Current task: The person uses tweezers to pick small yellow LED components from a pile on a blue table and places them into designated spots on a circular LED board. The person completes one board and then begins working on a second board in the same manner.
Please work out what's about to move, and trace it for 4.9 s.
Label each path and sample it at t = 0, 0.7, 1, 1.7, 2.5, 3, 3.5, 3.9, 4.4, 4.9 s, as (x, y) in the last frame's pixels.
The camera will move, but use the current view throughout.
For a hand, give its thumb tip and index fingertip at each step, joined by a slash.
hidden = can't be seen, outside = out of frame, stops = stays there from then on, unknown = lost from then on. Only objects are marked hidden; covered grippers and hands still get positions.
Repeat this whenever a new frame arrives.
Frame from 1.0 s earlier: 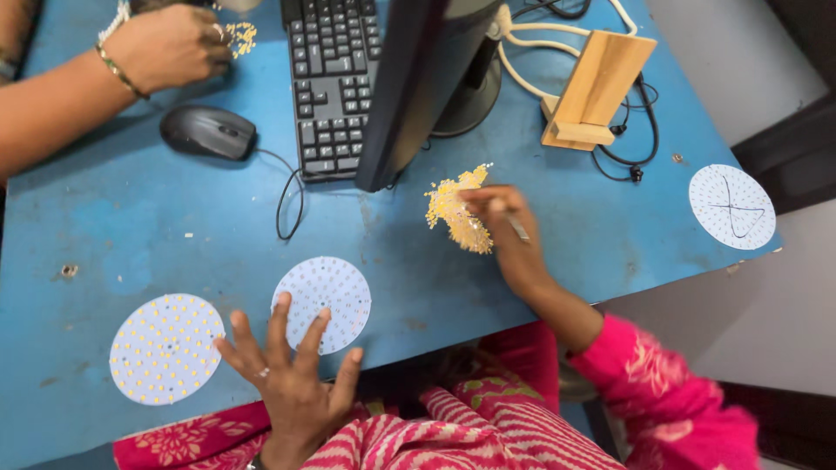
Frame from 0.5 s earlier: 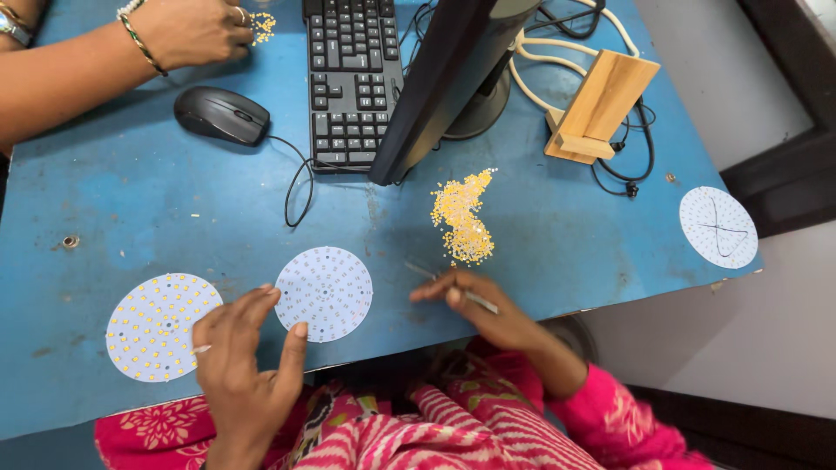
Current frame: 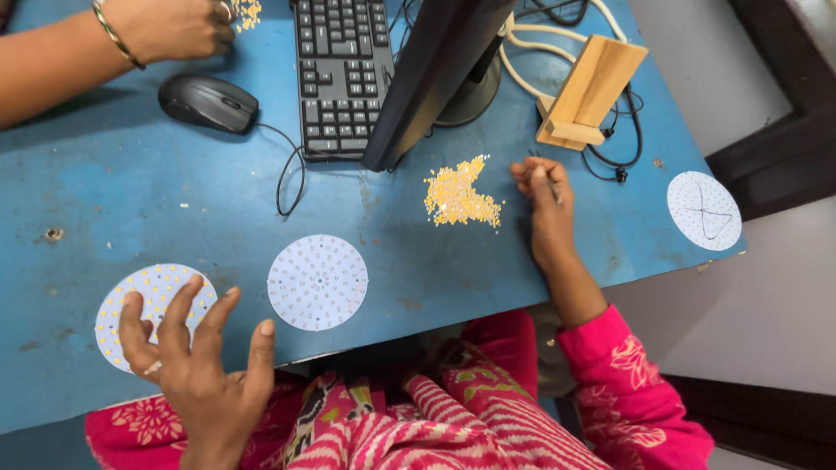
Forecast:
metal tweezers: (547, 180) (532, 209) (527, 224) (510, 317) (507, 325) (486, 336) (444, 360) (436, 357) (504, 322) (491, 326)
round white LED board with empty pads: (317, 282) (317, 282) (317, 282) (354, 284) (353, 288) (363, 306) (365, 310) (364, 312) (358, 314) (356, 316)
left hand: (266, 324)/(233, 300) (271, 262)/(241, 225) (296, 267)/(261, 225) (363, 212)/(369, 194) (363, 229)/(373, 211) (392, 239)/(402, 221) (390, 239)/(400, 219) (386, 239)/(393, 219) (371, 243)/(381, 225) (364, 245)/(375, 227)
right hand: (539, 165)/(526, 161) (551, 219)/(534, 179) (520, 215)/(516, 188) (484, 313)/(490, 300) (483, 318)/(491, 309) (462, 327)/(468, 322) (421, 347)/(433, 343) (415, 345)/(425, 340) (483, 305)/(491, 299) (472, 313)/(480, 307)

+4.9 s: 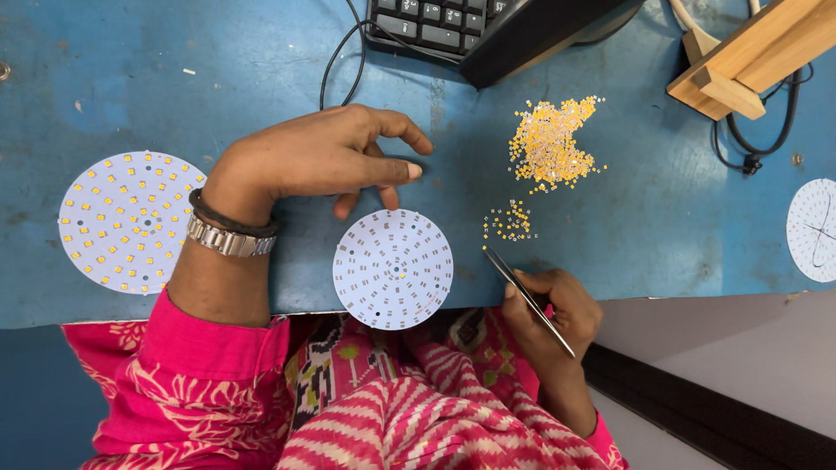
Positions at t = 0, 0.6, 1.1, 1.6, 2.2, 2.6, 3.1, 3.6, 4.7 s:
metal tweezers: (530, 302) (528, 303) (487, 313) (494, 280) (549, 304) (543, 284) (482, 315) (480, 287) (548, 276)
round white LED board with empty pads: (393, 269) (394, 268) (402, 282) (405, 282) (397, 289) (391, 289) (405, 280) (410, 279) (391, 290)
left hand: (414, 178)/(426, 156) (416, 178)/(427, 153) (452, 208)/(467, 182) (460, 212)/(474, 182) (446, 217)/(463, 186) (438, 218)/(456, 189) (456, 209)/(471, 183) (463, 209)/(478, 182) (442, 220)/(458, 189)
right hand: (512, 281)/(523, 277) (508, 282)/(520, 280) (461, 308)/(467, 295) (475, 291)/(468, 273) (522, 295)/(531, 285) (522, 266)/(530, 258) (452, 308)/(458, 296) (451, 291)/(453, 275) (521, 253)/(530, 247)

